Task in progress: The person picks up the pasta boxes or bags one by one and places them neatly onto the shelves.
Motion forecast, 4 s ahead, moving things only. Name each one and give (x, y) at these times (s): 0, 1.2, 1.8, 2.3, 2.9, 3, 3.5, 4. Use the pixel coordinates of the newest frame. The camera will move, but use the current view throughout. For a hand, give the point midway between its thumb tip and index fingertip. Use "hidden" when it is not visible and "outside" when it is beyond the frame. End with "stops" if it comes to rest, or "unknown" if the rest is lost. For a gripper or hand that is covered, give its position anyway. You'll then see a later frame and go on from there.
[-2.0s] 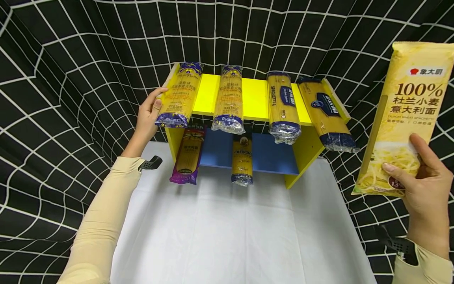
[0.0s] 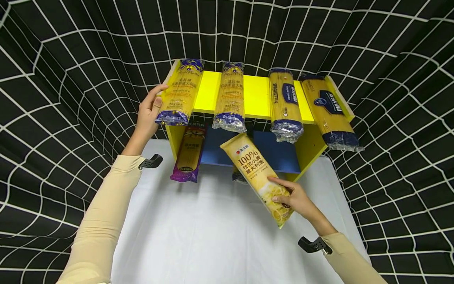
pale yellow spaghetti bag labeled 100%: (260, 178) (288, 175) (290, 176) (289, 176) (289, 171) (289, 170) (288, 165) hidden
right hand: (275, 188) (296, 183) (298, 182) (299, 192) (299, 192) (299, 191) (299, 185) unknown

